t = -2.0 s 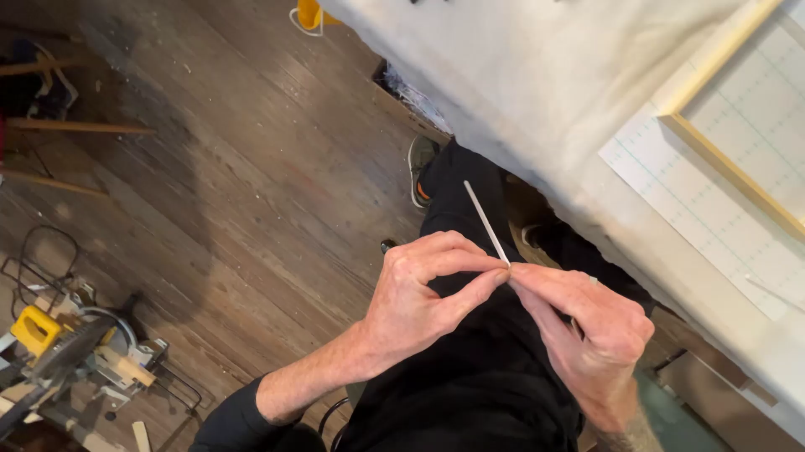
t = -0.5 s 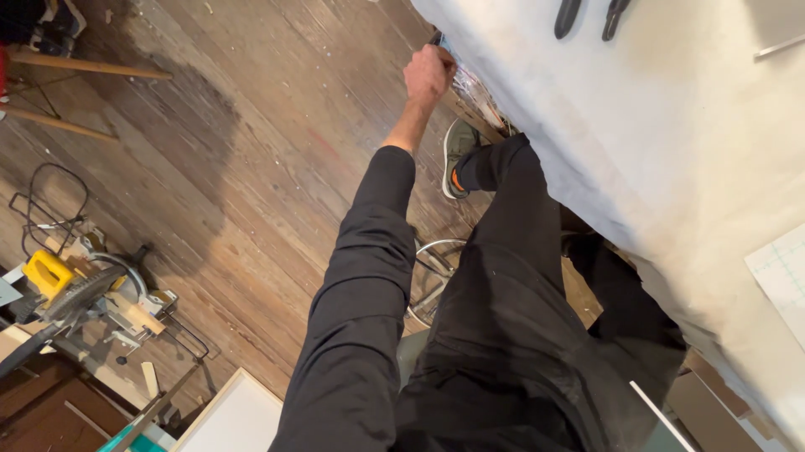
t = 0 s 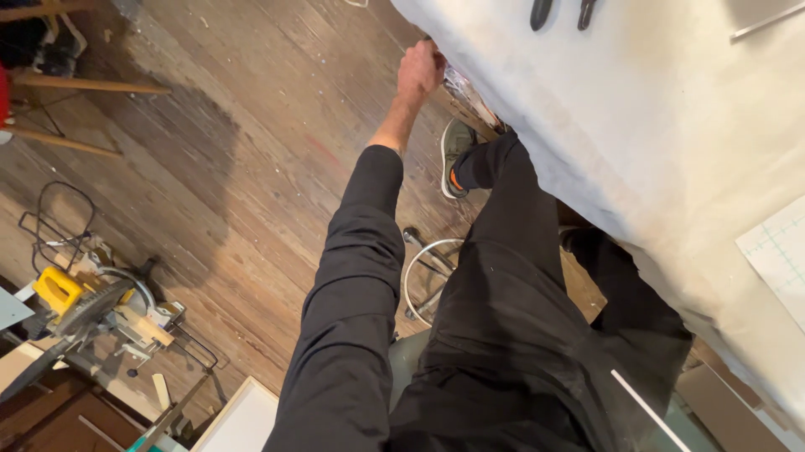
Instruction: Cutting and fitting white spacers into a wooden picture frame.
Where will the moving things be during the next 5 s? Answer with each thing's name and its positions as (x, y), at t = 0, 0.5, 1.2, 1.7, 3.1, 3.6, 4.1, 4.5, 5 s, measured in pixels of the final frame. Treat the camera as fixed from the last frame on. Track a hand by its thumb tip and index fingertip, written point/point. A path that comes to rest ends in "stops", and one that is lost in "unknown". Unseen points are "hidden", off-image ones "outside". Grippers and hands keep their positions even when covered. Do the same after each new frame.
short white spacer strip: hidden hidden (748, 407) outside outside outside (749, 450) outside outside
left hand: (441, 60)/(437, 55) (489, 179)/(491, 171) (764, 434)/outside outside outside outside (540, 275)/(573, 263) outside outside

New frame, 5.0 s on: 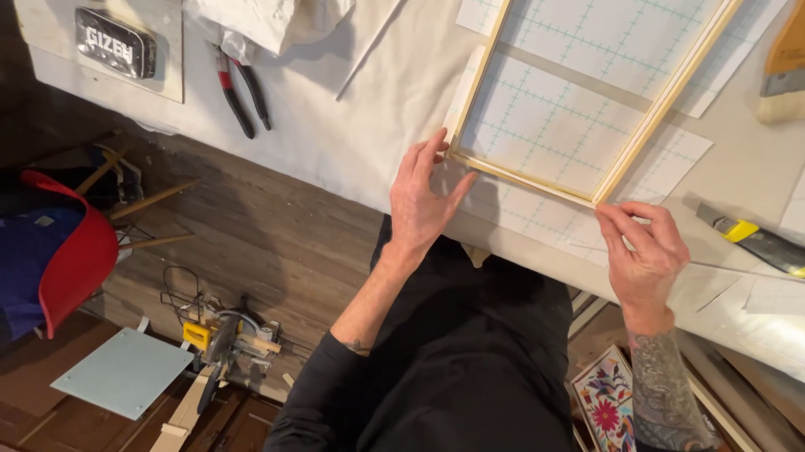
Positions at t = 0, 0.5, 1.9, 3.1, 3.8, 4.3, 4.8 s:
short white spacer strip: (522, 180) (526, 177) (537, 186) (538, 180) (527, 175) stops
left hand: (472, 175)/(442, 126) (472, 170)/(453, 127) (556, 199)/(572, 196) (541, 195)/(559, 183) (482, 184)/(504, 165) stops
right hand: (600, 213)/(606, 206) (600, 206)/(602, 198) (598, 219)/(609, 202) (603, 220)/(613, 202) (547, 199)/(549, 182) (542, 197)/(544, 184) (568, 208)/(577, 201)

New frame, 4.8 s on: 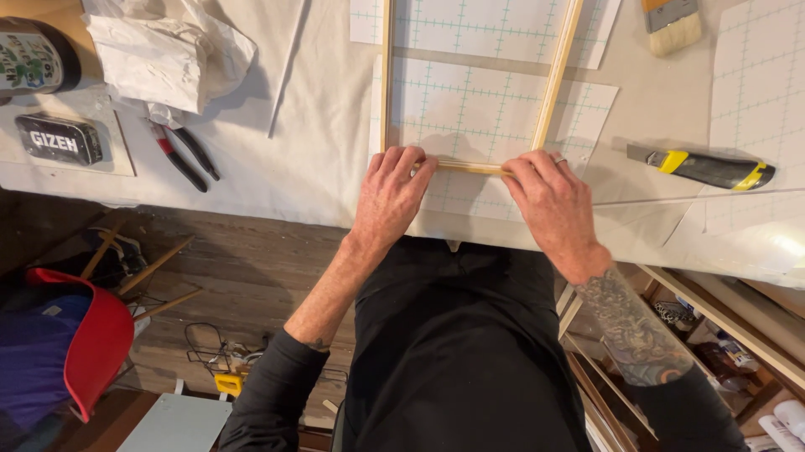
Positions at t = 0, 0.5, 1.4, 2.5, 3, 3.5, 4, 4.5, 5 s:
short white spacer strip: (462, 163) (461, 164) (458, 164) (464, 168) (459, 211) (448, 217) (446, 221) (449, 216) (451, 214)
yellow and black utility knife: (703, 168) (703, 168) (703, 168) (703, 168) (703, 168) (704, 261) (520, 267) stops
left hand: (422, 177)/(431, 159) (419, 181)/(429, 158) (467, 165)/(466, 170) (501, 187)/(504, 173) (499, 228)/(526, 209) (481, 227)/(502, 208) (485, 234)/(505, 213) stops
right hand: (503, 180)/(509, 172) (507, 181)/(509, 169) (532, 186)/(534, 165) (540, 192)/(539, 178) (655, 200)/(685, 156) (657, 293)/(656, 285) (516, 275)/(525, 242) (509, 267)/(516, 231) (507, 271)/(515, 231)

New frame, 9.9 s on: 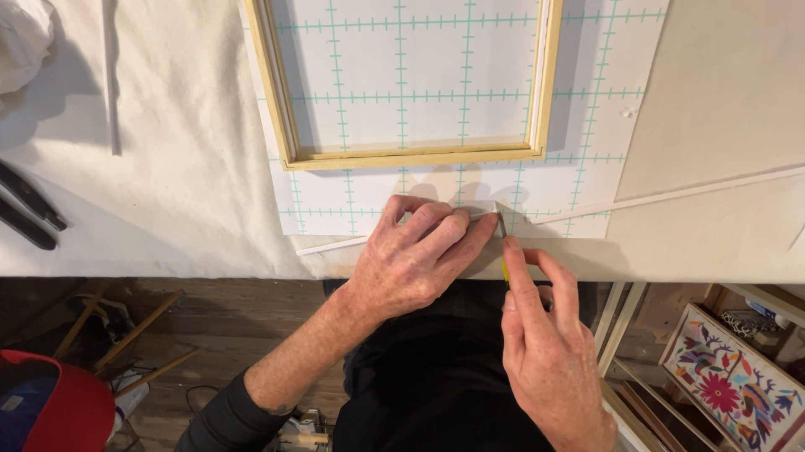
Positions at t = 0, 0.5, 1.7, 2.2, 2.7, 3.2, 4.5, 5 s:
short white spacer strip: (398, 234) (398, 233) (393, 233) (393, 234) (394, 236) (422, 274) (541, 260) (406, 136)
yellow and black utility knife: (511, 281) (519, 290) (509, 282) (510, 287) (595, 306) outside outside outside
left hand: (467, 250)/(487, 213) (466, 246)/(487, 213) (462, 245)/(482, 212) (461, 241)/(481, 211) (457, 241)/(476, 218) (503, 287)/(518, 278) (202, 380)/(204, 356) (324, 261)/(292, 218)
right hand: (510, 301)/(509, 243) (516, 313)/(513, 252) (510, 301)/(506, 244) (512, 308)/(507, 247) (583, 303)/(608, 249) (773, 164)/outside (688, 298)/(673, 274) (553, 141)/(544, 115)

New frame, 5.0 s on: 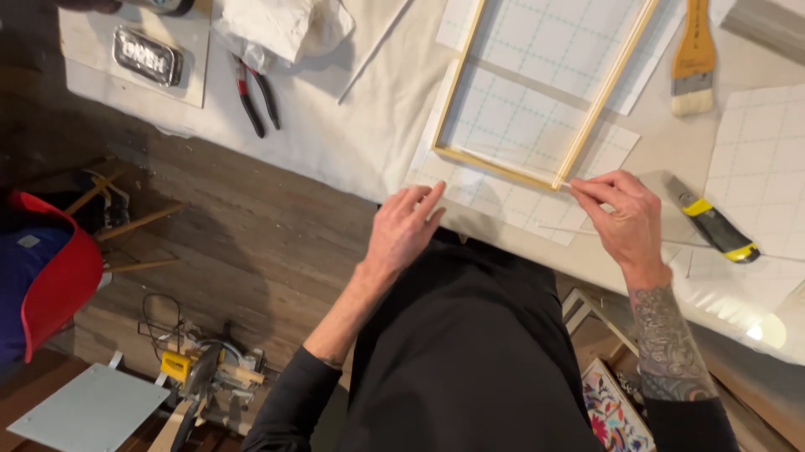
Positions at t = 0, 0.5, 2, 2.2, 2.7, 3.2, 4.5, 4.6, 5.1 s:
left hand: (440, 212)/(440, 183) (489, 204)/(495, 176) (523, 181)/(528, 181) (523, 182)/(528, 182) (520, 184)/(528, 183) (476, 172)/(489, 158) (457, 170)/(469, 158) stops
right hand: (573, 195)/(574, 182) (557, 187)/(558, 175) (560, 198)/(567, 187) (561, 197)/(566, 189) (562, 195)/(566, 190) (556, 197)/(563, 183) (505, 179)/(504, 172) (505, 178)/(502, 173) (541, 192)/(544, 183)

